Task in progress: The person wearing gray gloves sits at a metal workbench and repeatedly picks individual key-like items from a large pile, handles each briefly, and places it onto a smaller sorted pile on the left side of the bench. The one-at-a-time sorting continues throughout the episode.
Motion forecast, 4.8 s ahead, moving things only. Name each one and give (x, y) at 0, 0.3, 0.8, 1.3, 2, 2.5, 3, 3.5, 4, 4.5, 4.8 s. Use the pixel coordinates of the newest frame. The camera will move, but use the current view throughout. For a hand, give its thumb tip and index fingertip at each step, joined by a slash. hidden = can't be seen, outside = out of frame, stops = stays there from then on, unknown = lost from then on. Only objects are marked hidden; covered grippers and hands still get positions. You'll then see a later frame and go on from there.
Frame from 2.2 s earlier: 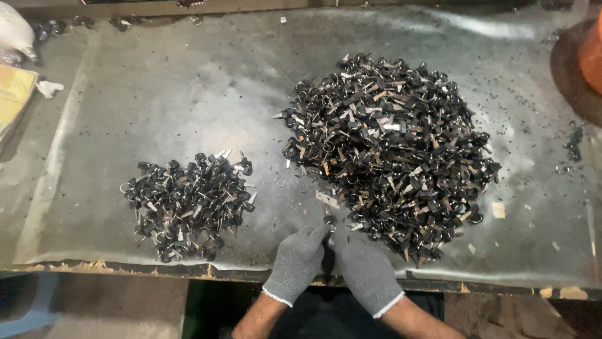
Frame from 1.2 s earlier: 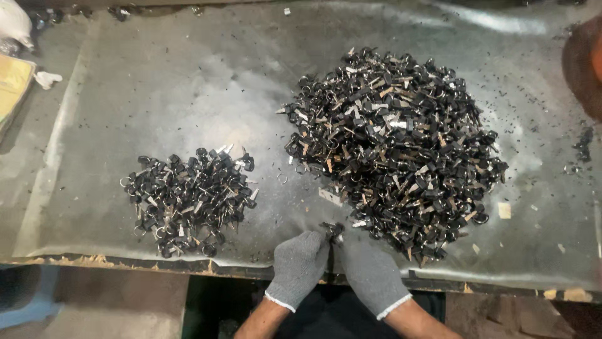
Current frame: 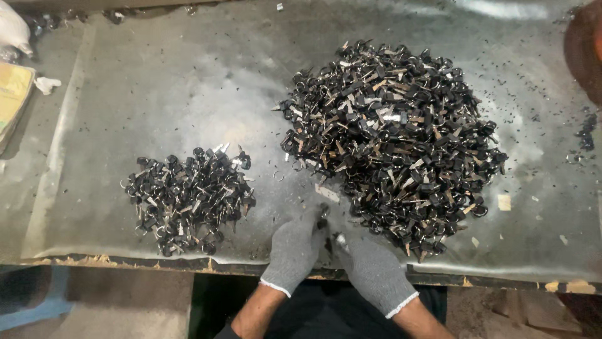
small metal hand tool: (340, 240) (333, 230) (335, 229) (337, 228) (331, 227) (338, 224) (341, 220) (334, 237) (343, 233) (340, 232) (334, 239)
black-headed keys on a ring: (322, 214) (325, 223) (326, 219) (324, 218) (326, 219) (327, 219) (327, 222) (328, 233) (336, 224) (332, 220) (331, 219)
left hand: (318, 231)/(319, 211) (317, 233)/(321, 224) (314, 228)/(318, 223) (312, 233)/(307, 201) (315, 236)/(317, 228) (315, 236)/(318, 220) (318, 236)/(314, 218) (322, 243)/(319, 241) (325, 240)/(317, 240) (324, 241)/(318, 241) (325, 244)/(322, 244)
right hand: (343, 250)/(348, 233) (333, 242)/(341, 232) (341, 231)/(344, 223) (337, 239)/(336, 215) (341, 237)/(341, 205) (338, 240)/(342, 221) (337, 234)/(345, 217) (347, 244)/(347, 241) (347, 247)/(351, 239) (343, 243)/(346, 226) (344, 249)/(346, 223)

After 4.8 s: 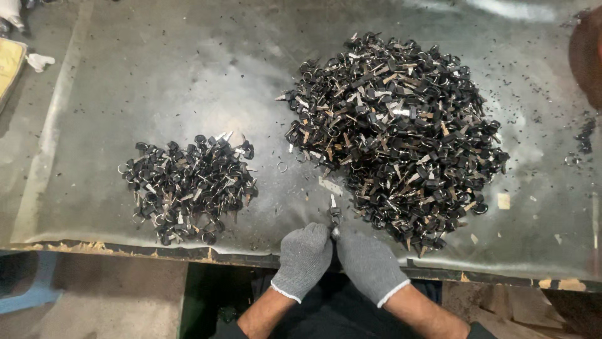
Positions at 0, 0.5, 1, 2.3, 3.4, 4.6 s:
small metal hand tool: (336, 233) (331, 254) (344, 221) (338, 226) (364, 236) (359, 244)
black-headed keys on a ring: (335, 213) (336, 215) (337, 216) (335, 210) (254, 188) (254, 188)
black-headed keys on a ring: hidden hidden hidden hidden (331, 190) (343, 240)
left hand: (327, 237)/(325, 237) (336, 228)/(350, 213) (329, 226)/(330, 220) (323, 232)/(325, 221) (339, 195)/(339, 183) (338, 253)/(339, 244)
right hand: (346, 242)/(348, 218) (333, 260)/(337, 246) (347, 234)/(353, 219) (346, 236)/(351, 221) (356, 244)/(370, 222) (347, 257)/(341, 222)

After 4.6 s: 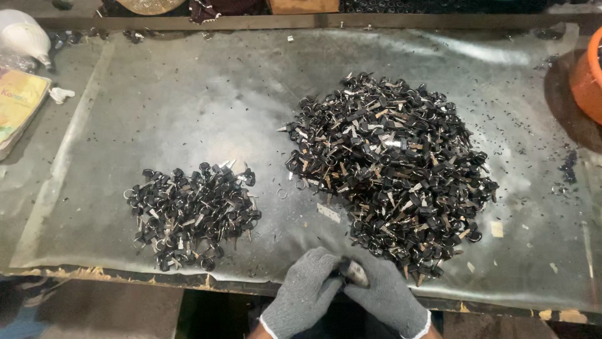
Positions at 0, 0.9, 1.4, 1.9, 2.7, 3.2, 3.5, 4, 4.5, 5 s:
small metal hand tool: (356, 272) (339, 252) hidden hidden hidden (342, 247) (342, 259) (332, 256) (345, 257) (346, 259)
black-headed keys on a ring: (340, 268) (336, 244) (338, 243) (338, 249) (340, 244) (330, 250) (335, 249) (334, 240) (327, 248) (327, 242)
left hand: (334, 281)/(335, 272) (327, 253)/(327, 247) (325, 257)/(331, 246) (325, 257)/(328, 250) (320, 261)/(327, 247) (321, 262)/(320, 243) (320, 262)/(317, 253) (319, 260)/(323, 243) (329, 274)/(324, 256) (330, 257)/(324, 242)
right hand: (343, 285)/(338, 249) (343, 263)/(351, 255) (348, 262)/(350, 255) (347, 264)/(350, 258) (347, 269)/(349, 264) (341, 260)/(348, 249) (351, 272)/(352, 262) (335, 265)/(338, 250) (346, 270)/(352, 259) (347, 270)/(356, 264)

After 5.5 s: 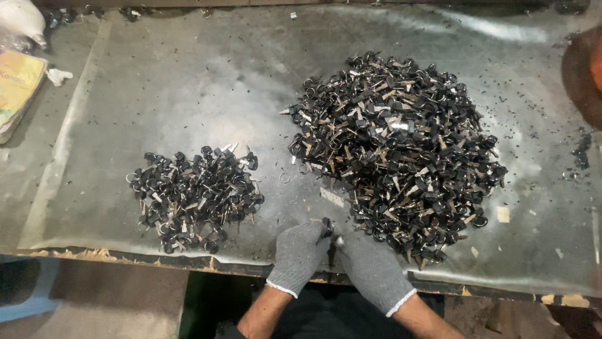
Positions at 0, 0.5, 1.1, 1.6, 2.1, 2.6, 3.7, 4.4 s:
small metal hand tool: (339, 241) (338, 237) (341, 239) (341, 243) (341, 246) (343, 241) (360, 242) (341, 233)
black-headed keys on a ring: (327, 225) (331, 224) (340, 226) (335, 220) (332, 227) (340, 235) (261, 203) (261, 203)
left hand: (327, 240)/(325, 233) (327, 244)/(325, 237) (331, 246)/(331, 237) (323, 246)/(330, 229) (324, 245)/(319, 244) (328, 249)/(327, 245) (329, 229)/(321, 209) (329, 237)/(328, 231)
right hand: (342, 252)/(349, 237) (346, 247)/(350, 238) (352, 247)/(355, 237) (343, 248)/(347, 231) (355, 251)/(355, 244) (351, 246)/(356, 242) (352, 251)/(361, 233) (345, 242)/(350, 232)

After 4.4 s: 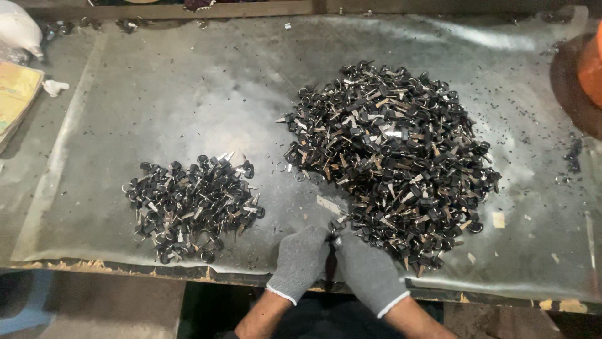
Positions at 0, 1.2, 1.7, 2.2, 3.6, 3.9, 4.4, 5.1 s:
left hand: (326, 246)/(325, 240) (333, 247)/(333, 240) (332, 247)/(332, 239) (331, 248)/(330, 244) (321, 250)/(330, 235) (326, 250)/(320, 248) (325, 253)/(322, 253) (326, 246)/(324, 240)
right hand: (342, 251)/(347, 240) (357, 251)/(360, 246) (350, 257)/(355, 240) (347, 250)/(352, 236) (337, 254)/(344, 240) (349, 258)/(348, 238) (343, 253)/(345, 237) (344, 259)/(351, 241)

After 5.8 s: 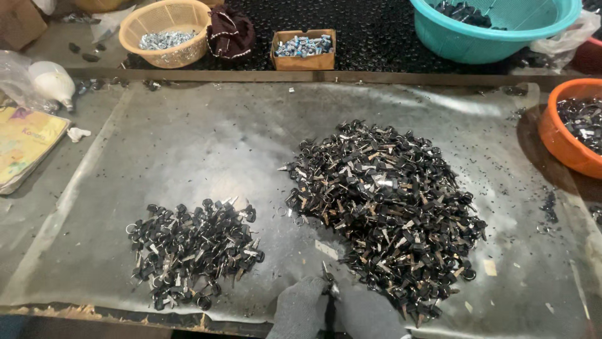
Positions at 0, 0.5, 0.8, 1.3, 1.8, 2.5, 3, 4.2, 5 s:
small metal hand tool: (335, 289) (333, 292) (332, 290) (333, 292) (330, 295) (331, 297) (336, 295) (328, 291) (330, 318)
left hand: (320, 297)/(324, 284) (320, 298)/(321, 289) (321, 299)/(319, 293) (322, 298)/(321, 291) (316, 302)/(323, 282) (320, 305)/(318, 299) (320, 303)/(317, 303) (317, 299)/(313, 298) (303, 286)/(316, 266)
right hand: (344, 295)/(345, 269) (340, 297)/(344, 266) (340, 301)/(345, 267) (340, 303)/(348, 264) (336, 303)/(342, 279) (335, 303)/(339, 281) (344, 299)/(349, 283) (341, 296)/(341, 269) (331, 329)/(338, 313)

